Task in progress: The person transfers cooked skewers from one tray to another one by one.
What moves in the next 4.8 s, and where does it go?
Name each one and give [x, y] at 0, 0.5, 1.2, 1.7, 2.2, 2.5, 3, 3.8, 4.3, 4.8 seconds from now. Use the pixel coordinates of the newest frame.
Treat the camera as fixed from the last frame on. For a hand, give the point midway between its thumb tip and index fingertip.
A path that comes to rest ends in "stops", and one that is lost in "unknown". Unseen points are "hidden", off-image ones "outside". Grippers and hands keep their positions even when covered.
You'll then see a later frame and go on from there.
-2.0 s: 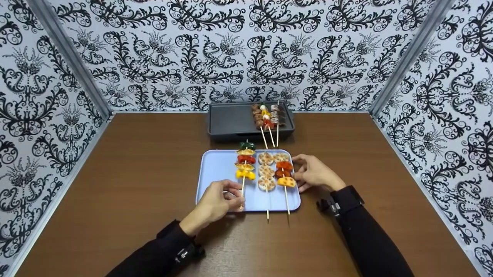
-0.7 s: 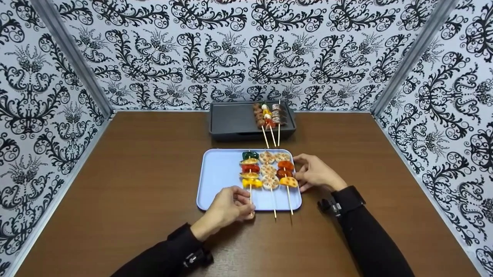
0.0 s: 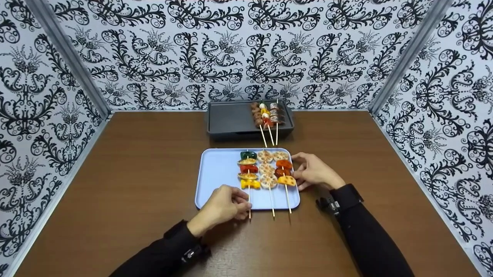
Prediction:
left hand: [251, 205] [245, 189] [245, 150] [252, 141] [257, 134] [258, 133] [259, 133] [268, 140] stops

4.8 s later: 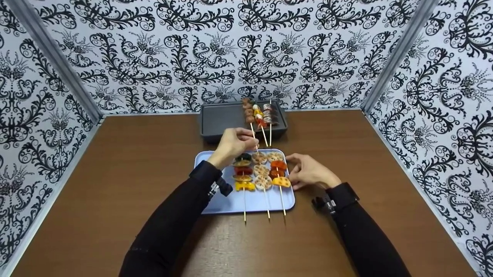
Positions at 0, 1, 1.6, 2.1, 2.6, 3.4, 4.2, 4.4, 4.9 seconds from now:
brown meatball skewer: [249, 112] [242, 112] [233, 116] [228, 125] [222, 136] [223, 154] [225, 166] stops
left hand: [257, 140] [250, 145] [241, 152] [234, 163] [227, 176] [226, 193] [227, 204] stops

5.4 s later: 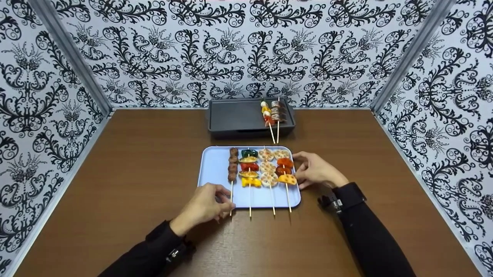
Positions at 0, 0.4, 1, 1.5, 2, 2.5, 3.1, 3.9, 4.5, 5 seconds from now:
left hand: [234, 204] [233, 201] [233, 180] [242, 163] [258, 151] [268, 140] [275, 137] [276, 138] [272, 139] [270, 140]

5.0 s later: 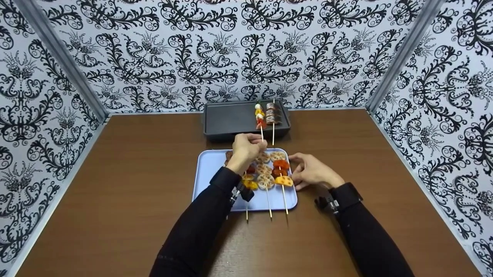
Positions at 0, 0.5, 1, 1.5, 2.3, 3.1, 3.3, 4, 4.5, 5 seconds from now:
skewer with white balls and colorful peppers: [260, 116] [259, 116] [253, 115] [246, 117] [229, 124] [210, 140] [206, 145] [207, 162] [207, 168] [208, 173]
left hand: [266, 142] [262, 144] [258, 145] [250, 149] [232, 157] [217, 176] [214, 181] [211, 199] [211, 204] [213, 208]

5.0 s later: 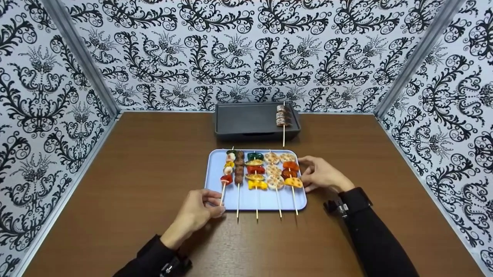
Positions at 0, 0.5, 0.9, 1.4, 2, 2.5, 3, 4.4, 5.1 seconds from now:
left hand: [224, 206] [228, 208] [233, 209] [233, 205] [232, 178] [243, 161] [253, 146] [278, 134] [284, 135]

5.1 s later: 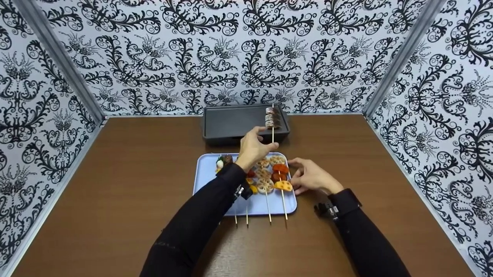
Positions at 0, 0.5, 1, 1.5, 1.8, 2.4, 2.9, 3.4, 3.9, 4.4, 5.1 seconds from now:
gray fish piece skewer: [273, 118] [273, 118] [273, 119] [272, 120] [271, 121] [271, 118] [264, 117] [261, 117] [254, 118] [247, 121] [238, 124]
left hand: [273, 138] [273, 142] [273, 146] [272, 147] [272, 147] [272, 147] [265, 147] [261, 148] [253, 152] [246, 156] [235, 162]

